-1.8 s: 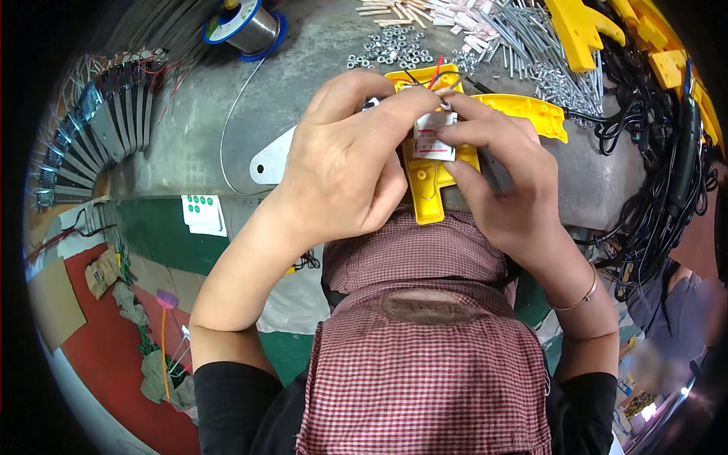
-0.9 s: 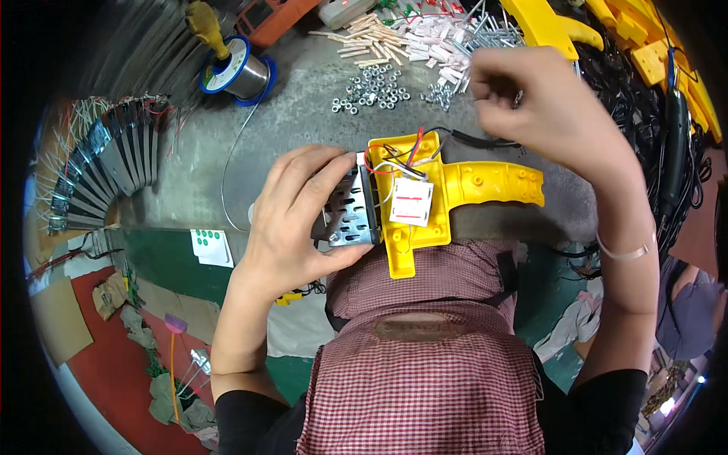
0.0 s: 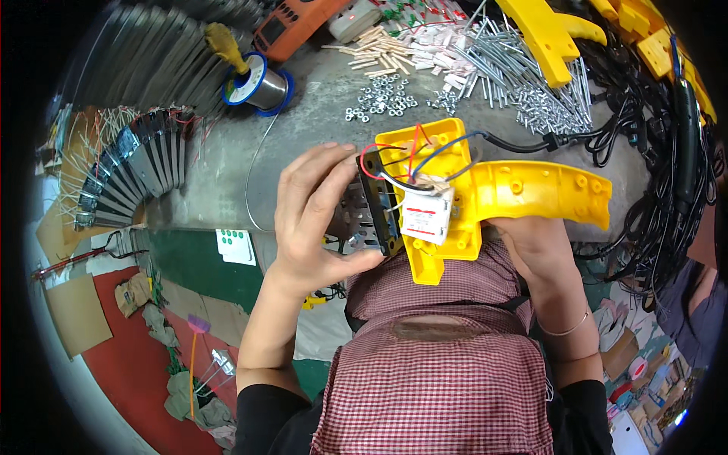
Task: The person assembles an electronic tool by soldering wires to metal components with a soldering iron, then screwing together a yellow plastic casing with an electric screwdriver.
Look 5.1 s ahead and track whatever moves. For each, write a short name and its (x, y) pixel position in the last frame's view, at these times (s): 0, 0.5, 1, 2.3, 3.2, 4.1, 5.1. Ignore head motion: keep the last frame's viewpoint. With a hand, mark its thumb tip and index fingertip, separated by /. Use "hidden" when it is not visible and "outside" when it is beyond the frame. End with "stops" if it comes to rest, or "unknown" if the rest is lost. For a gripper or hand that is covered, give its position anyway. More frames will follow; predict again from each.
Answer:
yellow tool body with wiring and metal blade: (430, 199) (424, 191) (414, 196) (416, 184) (470, 197) (467, 215) (469, 214)
black electric screwdriver: (689, 139) (689, 139) (689, 139) (689, 139) (694, 134) (612, 239) (559, 87)
left hand: (389, 244)/(356, 157) (378, 230)/(345, 157) (388, 239)/(420, 189) (412, 271)/(395, 203) (443, 215)/(447, 180) (448, 235)/(451, 195) (450, 236)/(455, 196)
right hand: (473, 219)/(473, 175) (471, 221)/(475, 165) (440, 237)/(442, 193) (428, 205)/(432, 176) (690, 158)/(705, 140) unknown

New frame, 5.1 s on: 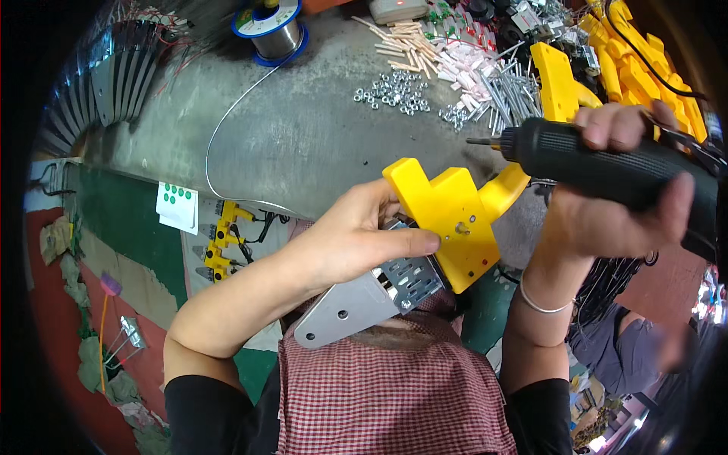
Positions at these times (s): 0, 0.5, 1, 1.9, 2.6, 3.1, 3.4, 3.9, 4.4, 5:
yellow tool body with wiring and metal blade: (453, 227) (454, 227) (455, 228) (454, 227) (457, 222) (465, 221) (476, 204) (430, 202) (421, 202) (431, 203)
black electric screwdriver: (609, 165) (611, 165) (610, 165) (603, 271) (559, 303) (591, 296) (655, 233) (632, 206) (623, 199) (623, 199)
small silver screw: hidden hidden (468, 130) (452, 238) (446, 241) (463, 239) hidden hidden hidden hidden
left hand: (440, 245)/(444, 208) (446, 247)/(450, 207) (446, 248)/(450, 212) (443, 238)/(453, 209) (453, 239)/(456, 212) (458, 242)/(456, 202) (414, 218)/(448, 174) (368, 231)/(413, 184) (403, 227)/(426, 142) (412, 246)/(466, 155)
right hand: (690, 216)/(657, 95) (682, 195)/(650, 104) (684, 202)/(654, 101) (668, 353)/(685, 246) (578, 387)/(665, 313) unknown

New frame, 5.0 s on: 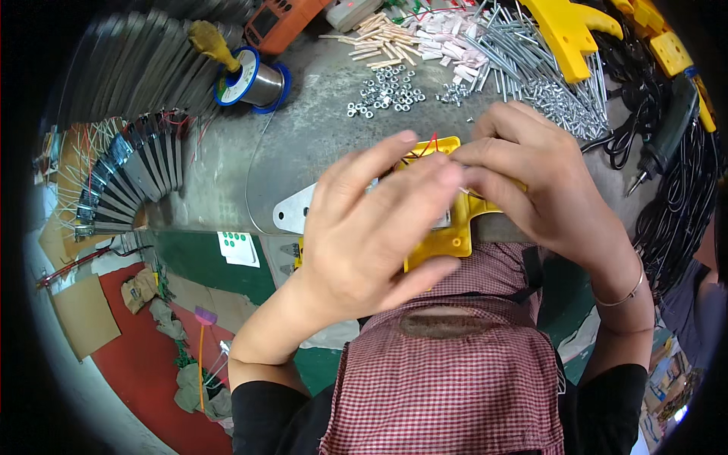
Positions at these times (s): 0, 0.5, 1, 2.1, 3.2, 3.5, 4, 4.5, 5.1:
yellow tool body with wiring and metal blade: (438, 202) (434, 207) (433, 210) (440, 201) (432, 194) (433, 197) (433, 189) (430, 196) (429, 187)
black power cord: (591, 146) (591, 146) (591, 146) (574, 135) (562, 200) (512, 181) (508, 183) (551, 221) (563, 214)
left hand: (438, 246)/(440, 150) (430, 227)/(396, 134) (424, 238)/(426, 124) (431, 226)/(438, 141) (429, 209)/(464, 151) (433, 221)/(422, 147) (436, 217)/(466, 170) (447, 243)/(459, 205) (435, 213)/(456, 176)
right hand: (482, 177)/(468, 154) (466, 164)/(442, 145) (464, 198)/(446, 173) (583, 149)/(586, 129) (569, 212)/(573, 194) (525, 214)/(510, 170) (509, 197)/(505, 176) (487, 190)/(492, 217) (482, 193)/(502, 211)

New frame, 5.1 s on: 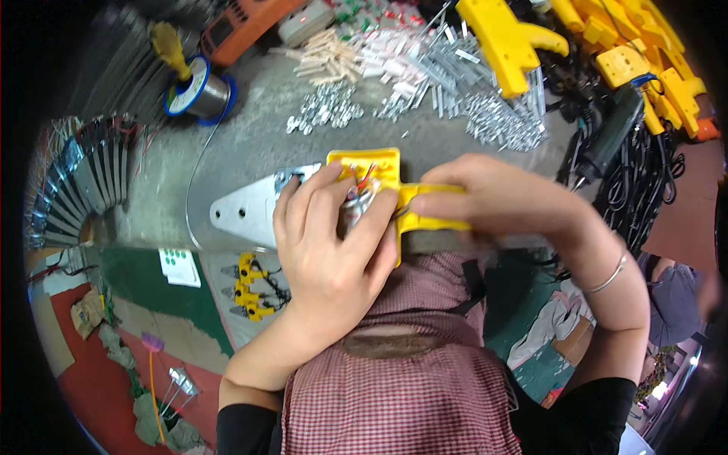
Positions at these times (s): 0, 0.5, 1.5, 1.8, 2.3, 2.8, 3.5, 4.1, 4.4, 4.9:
yellow tool body with wiring and metal blade: (364, 202) (366, 205) (367, 201) (369, 203) (340, 220) (347, 217) (377, 248) (361, 237) (333, 212) (341, 204)
yellow plastic casing cover: (502, 42) (506, 41) (643, 211) (597, 218) (404, 200) (396, 211) (421, 265) (385, 238) (366, 187) (367, 182)
left hand: (371, 229)/(390, 190) (386, 228)/(389, 199) (389, 223)/(387, 195) (387, 224)/(389, 187) (322, 266)/(287, 164) (320, 257)/(343, 212) (359, 330)/(298, 232) (341, 271)/(319, 192) (320, 155)/(318, 128) (357, 229)/(352, 179)
right hand: (416, 206)/(437, 223) (544, 27)/(530, 3) (554, 224)/(570, 139) (497, 216)/(521, 153) (439, 218)/(415, 171) (432, 206)/(440, 190) (437, 269)/(474, 219) (427, 263)/(473, 210) (408, 182)/(439, 164) (404, 180)/(448, 170)

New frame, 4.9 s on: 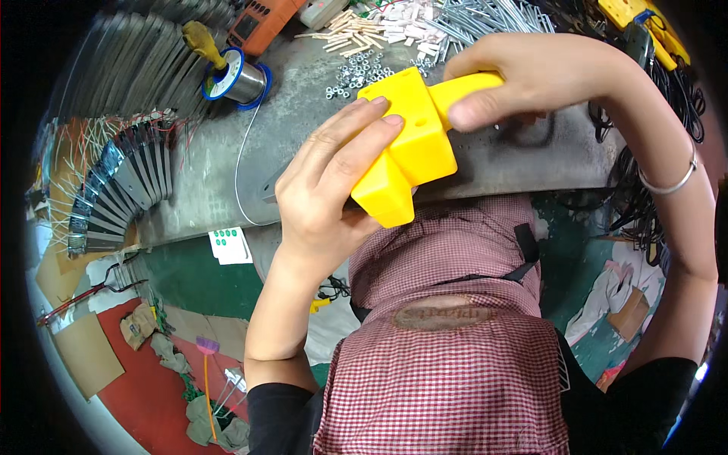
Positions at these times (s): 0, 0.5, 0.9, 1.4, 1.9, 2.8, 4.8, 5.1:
yellow tool body with wiring and metal blade: (387, 148) (383, 143) (379, 159) (381, 138) (375, 136) (373, 150) (375, 163) (375, 163)
yellow plastic casing cover: (409, 132) (410, 134) (404, 153) (413, 129) (410, 122) (403, 134) (414, 152) (414, 152)
black power cord: (551, 141) (551, 141) (551, 141) (525, 155) (515, 155) (545, 151) (507, 157) (507, 157)
left hand: (405, 174)/(393, 115) (405, 182)/(409, 138) (365, 200)/(402, 163) (492, 173)/(514, 120) (490, 171)/(509, 117) (504, 171)/(527, 115) (482, 82)/(490, 65) (468, 80)/(482, 69)
right hand: (442, 114)/(484, 112) (431, 80)/(490, 121) (555, 108)/(549, 103) (541, 165)/(546, 151) (538, 156)/(536, 161) (532, 158)/(531, 161) (535, 79)/(531, 66) (544, 76)/(537, 63)

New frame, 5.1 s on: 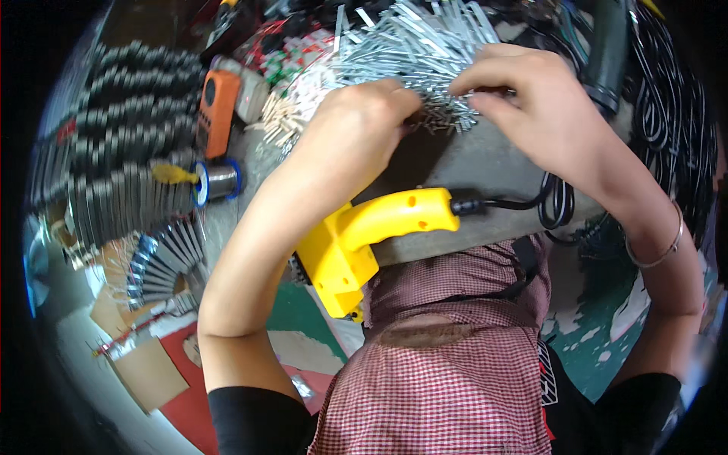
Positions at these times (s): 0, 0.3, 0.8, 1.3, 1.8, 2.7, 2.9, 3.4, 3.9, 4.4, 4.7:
left hand: (395, 130)/(407, 110) (359, 108)/(366, 92) (289, 156)/(281, 137) (295, 148)/(288, 132) (368, 168)/(366, 150) (289, 200)/(281, 186) (275, 214)/(277, 200) (299, 193)/(293, 178) (306, 206)/(299, 192) (301, 208)/(295, 198) (302, 208)/(291, 198)
right hand: (475, 98)/(461, 85) (449, 121)/(441, 111) (331, 191)/(319, 183) (338, 184)/(320, 181) (419, 162)/(415, 148) (371, 278)/(357, 269) (362, 264)/(349, 259) (337, 264)/(313, 262) (356, 272)/(327, 278) (351, 282)/(330, 280) (538, 109)/(540, 95)

